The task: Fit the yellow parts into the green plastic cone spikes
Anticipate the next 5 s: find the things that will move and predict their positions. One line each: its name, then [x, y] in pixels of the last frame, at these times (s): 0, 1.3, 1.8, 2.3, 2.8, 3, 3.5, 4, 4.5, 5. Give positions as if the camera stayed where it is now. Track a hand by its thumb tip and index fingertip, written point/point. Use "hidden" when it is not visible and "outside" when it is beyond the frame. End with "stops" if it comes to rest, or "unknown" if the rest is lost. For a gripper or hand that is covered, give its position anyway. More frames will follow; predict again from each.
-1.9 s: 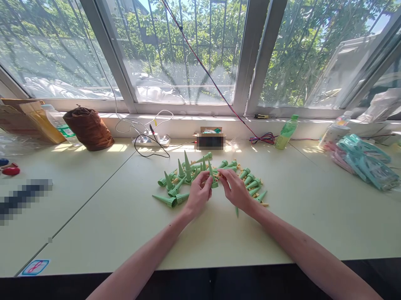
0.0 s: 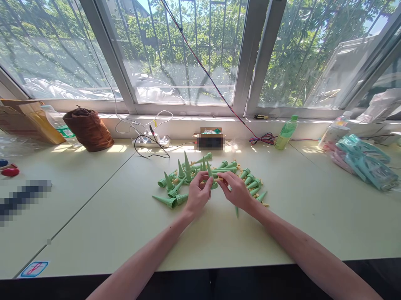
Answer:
green plastic cone spike: [210, 173] [212, 174] [212, 173] [209, 173] [210, 173] [210, 174] [215, 175] [220, 178] [221, 178] [219, 183]
small yellow plastic part: [216, 179] [218, 181] [217, 180] [218, 180] [216, 181] [217, 181] [220, 180] [223, 180] stops
left hand: [215, 177]/[211, 176] [216, 180]/[213, 177] [216, 179]/[212, 177] [213, 176]/[211, 177] [214, 177]/[211, 177] [215, 178]/[211, 177] [218, 182]/[216, 179] [219, 186]/[220, 180] [215, 179]/[214, 183] [218, 178]/[218, 193]
right hand: [220, 181]/[216, 178] [220, 180]/[225, 190] [220, 180]/[223, 188] [219, 185]/[216, 180] [219, 184]/[215, 182] [219, 184]/[216, 183] [222, 179]/[224, 187] [224, 177]/[227, 186] stops

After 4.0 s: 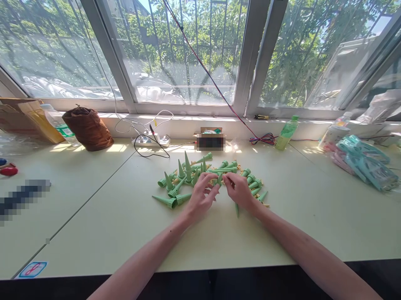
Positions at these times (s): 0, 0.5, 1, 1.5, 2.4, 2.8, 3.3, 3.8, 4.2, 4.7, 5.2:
left hand: [220, 186]/[221, 180] [216, 179]/[214, 183] [218, 179]/[218, 193] [219, 180]/[219, 195] [221, 187]/[216, 184] [220, 187]/[217, 182] [221, 187]/[217, 181] [214, 176]/[219, 191] [216, 177]/[219, 190] [221, 186]/[219, 186] [219, 188]/[222, 184]

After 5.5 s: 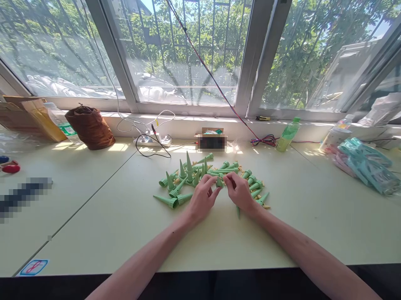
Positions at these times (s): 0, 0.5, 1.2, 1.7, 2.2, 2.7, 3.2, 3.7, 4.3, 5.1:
left hand: [220, 188]/[221, 183] [218, 180]/[221, 197] [221, 185]/[217, 194] [222, 188]/[218, 187] [219, 188]/[221, 184] [220, 186]/[221, 182] [217, 177]/[222, 193] [219, 182]/[219, 193] [223, 189]/[220, 190] [218, 180]/[218, 190]

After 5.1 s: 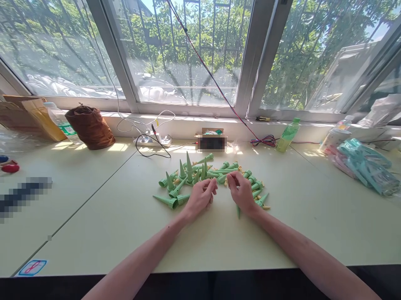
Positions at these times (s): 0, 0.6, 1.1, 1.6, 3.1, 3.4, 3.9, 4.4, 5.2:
green plastic cone spike: [221, 179] [221, 185] [222, 190] [221, 188] [220, 186] [221, 188] [221, 184] stops
left hand: [217, 180]/[217, 191] [219, 182]/[219, 194] [222, 187]/[216, 189] [222, 188]/[218, 182] [218, 188]/[221, 182] [216, 190]/[222, 185] [218, 184]/[216, 184] [219, 181]/[220, 196] [222, 190]/[221, 190]

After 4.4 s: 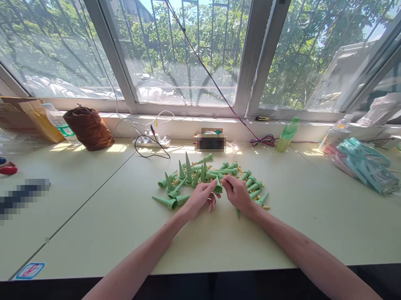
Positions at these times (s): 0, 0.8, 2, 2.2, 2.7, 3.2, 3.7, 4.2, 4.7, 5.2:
left hand: [218, 181]/[219, 196] [222, 191]/[220, 190] [217, 180]/[220, 194] [217, 181]/[220, 194] [221, 187]/[218, 194] [221, 190]/[216, 190] [221, 190]/[217, 188] [220, 190]/[220, 185] [217, 189]/[219, 186] [214, 189]/[217, 189]

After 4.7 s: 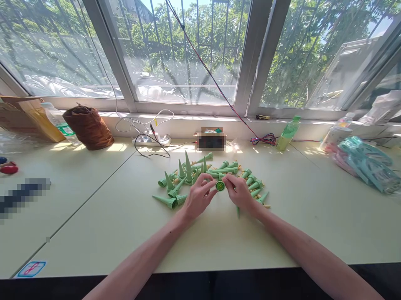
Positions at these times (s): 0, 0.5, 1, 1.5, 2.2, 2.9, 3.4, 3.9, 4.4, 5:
left hand: [217, 188]/[220, 186] [214, 188]/[217, 188] [215, 181]/[213, 183] [218, 180]/[217, 196] [221, 187]/[215, 196] [221, 190]/[217, 195] [221, 191]/[219, 195] [221, 184]/[220, 185] [218, 177]/[219, 195] [218, 180]/[218, 190]

